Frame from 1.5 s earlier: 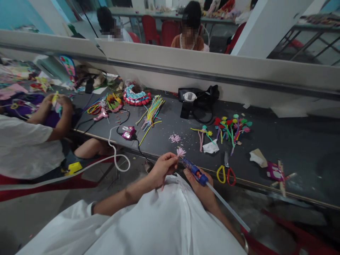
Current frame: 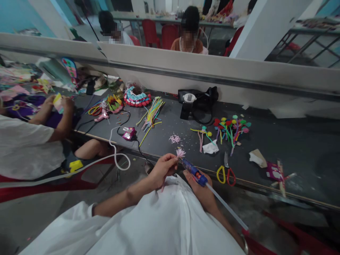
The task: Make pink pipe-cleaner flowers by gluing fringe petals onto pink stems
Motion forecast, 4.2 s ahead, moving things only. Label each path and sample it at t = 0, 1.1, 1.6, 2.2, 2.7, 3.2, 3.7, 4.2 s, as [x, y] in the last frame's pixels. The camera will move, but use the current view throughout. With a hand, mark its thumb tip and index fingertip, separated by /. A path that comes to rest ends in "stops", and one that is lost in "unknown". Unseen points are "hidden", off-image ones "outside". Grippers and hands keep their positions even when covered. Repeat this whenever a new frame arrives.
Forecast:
pink pipe-cleaner flower with stem: [180, 154] [180, 153] [182, 151] [181, 147] [175, 141] [174, 135] [169, 132] [167, 132]
blue hot glue gun: hidden [196, 173] [196, 171] [194, 167] [195, 158] [190, 154] [191, 152] [194, 153]
left hand: [180, 158]/[176, 161] [180, 158]/[177, 161] [181, 155]/[178, 158] [180, 151]/[178, 154] [175, 146]/[171, 149] [174, 140]/[171, 143] [169, 137]/[167, 141] [167, 135]/[164, 139]

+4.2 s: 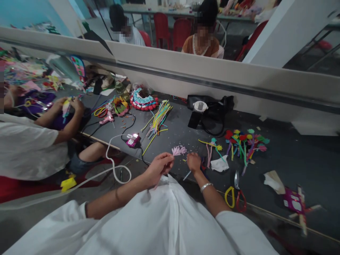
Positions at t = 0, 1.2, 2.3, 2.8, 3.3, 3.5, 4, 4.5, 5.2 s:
pink pipe-cleaner flower with stem: [175, 152] [183, 160] [184, 169] [180, 171] [180, 178] [176, 176] [169, 180] [168, 189] [172, 199]
small pink petal piece: hidden hidden [185, 179] [184, 183] [182, 188] [177, 194] hidden hidden [173, 202]
left hand: [175, 157]/[172, 161] [183, 167]/[179, 169] [189, 180]/[181, 181] [187, 183]/[178, 185] [186, 191]/[177, 191] [177, 183]/[174, 189] [167, 186]/[167, 189] [165, 195]/[163, 197] [169, 206]/[164, 207]
right hand: [187, 158]/[189, 157] [185, 159]/[188, 157] [185, 181]/[184, 180] [190, 198]/[190, 190] [180, 192]/[182, 189] [176, 199]/[175, 197] [161, 213]/[159, 211] [172, 214]/[171, 210] [175, 207]/[174, 203]

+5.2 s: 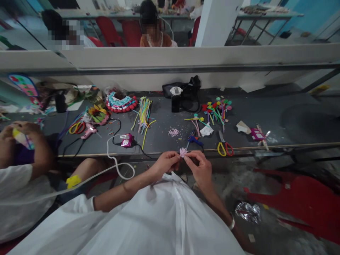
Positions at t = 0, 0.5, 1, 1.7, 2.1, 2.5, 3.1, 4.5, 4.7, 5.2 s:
pink pipe-cleaner flower with stem: [183, 153] [183, 153] [184, 153] [186, 149] [189, 145] [188, 139] [186, 137] [187, 136] stops
blue hot glue gun: [194, 140] [194, 140] [194, 140] [194, 140] [194, 140] [194, 140] [193, 139] [204, 145] [203, 144] [203, 142]
left hand: [183, 157]/[180, 162] [184, 157]/[180, 162] [185, 157]/[182, 162] [185, 153]/[184, 158] [188, 148]/[188, 153] [189, 142]/[186, 147] [186, 140]/[184, 145] [188, 138]/[185, 143] stops
right hand: [187, 157]/[185, 156] [187, 155]/[186, 156] [188, 155]/[187, 155] [197, 151]/[196, 151] [199, 150]/[196, 152] [195, 154]/[192, 155] [195, 144]/[195, 139] [200, 151]/[201, 153] [199, 151]/[199, 152] [198, 148]/[200, 152]

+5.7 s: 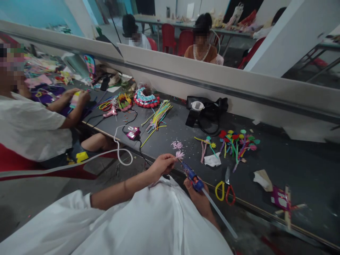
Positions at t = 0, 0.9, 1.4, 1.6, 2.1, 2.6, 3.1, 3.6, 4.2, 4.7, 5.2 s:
pink pipe-cleaner flower with stem: [179, 155] [167, 152] [165, 150] [165, 149] [167, 150] [171, 147] [172, 151] [170, 155] [173, 162] [174, 162] [176, 162]
blue hot glue gun: [193, 178] [192, 164] [191, 161] stops
small pink petal piece: hidden hidden hidden hidden [182, 148] [180, 147] [172, 158] [174, 164] [175, 164] [176, 163] [178, 162]
left hand: [179, 159]/[176, 162] [165, 155]/[163, 159] [163, 153]/[160, 157] [163, 152]/[161, 156] [165, 152]/[162, 156] [170, 151]/[167, 154] [172, 156]/[169, 160] [171, 162]/[167, 166] [172, 166]/[170, 172] stops
right hand: [186, 182]/[188, 182] [192, 168]/[196, 166] [183, 149]/[185, 148] [180, 146]/[183, 145] [183, 146]/[185, 145] [180, 147]/[180, 147] [171, 161]/[171, 162] [177, 166]/[176, 167] [177, 166]/[176, 167] [178, 164]/[178, 166] [181, 164]/[181, 166]

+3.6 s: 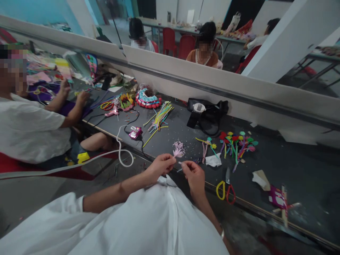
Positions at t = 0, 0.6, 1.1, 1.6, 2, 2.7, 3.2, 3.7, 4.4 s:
pink pipe-cleaner flower with stem: [177, 154] [179, 160] [180, 160] [181, 160] [181, 158] [182, 156] [176, 153] [169, 151] [173, 150]
blue hot glue gun: [195, 160] [195, 160] [195, 160] [195, 160] [195, 160] [195, 160] [195, 160] [194, 164] [200, 165]
left hand: [178, 160]/[173, 164] [178, 165]/[175, 171] [178, 165]/[176, 170] [179, 165]/[177, 170] [179, 163]/[177, 167] [180, 158]/[178, 163] [174, 155]/[172, 160] [168, 153]/[166, 157] [171, 151]/[170, 156]
right hand: [183, 164]/[182, 165] [183, 165]/[182, 166] [184, 163]/[183, 164] [187, 163]/[186, 165] [188, 161]/[188, 161] [194, 161]/[193, 165] [182, 163]/[183, 169] [195, 168]/[198, 164] [198, 166]/[198, 165]

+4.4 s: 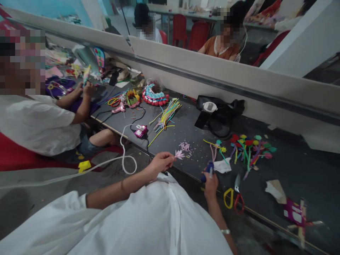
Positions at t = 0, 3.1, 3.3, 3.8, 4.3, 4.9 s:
pink pipe-cleaner flower with stem: [179, 155] [180, 154] [179, 153] [175, 152] [172, 149] [173, 149]
blue hot glue gun: [208, 171] [193, 173] [197, 175] [202, 166] [199, 164] [203, 166]
left hand: [178, 157]/[176, 161] [179, 156]/[176, 160] [178, 155]/[175, 159] [173, 155]/[171, 158] [171, 152]/[169, 155] [171, 151]/[169, 155]
right hand: [205, 172]/[205, 170] [185, 178]/[187, 179] [187, 178]/[189, 178] [200, 168]/[204, 168] [201, 165]/[204, 165] [189, 151]/[191, 152]

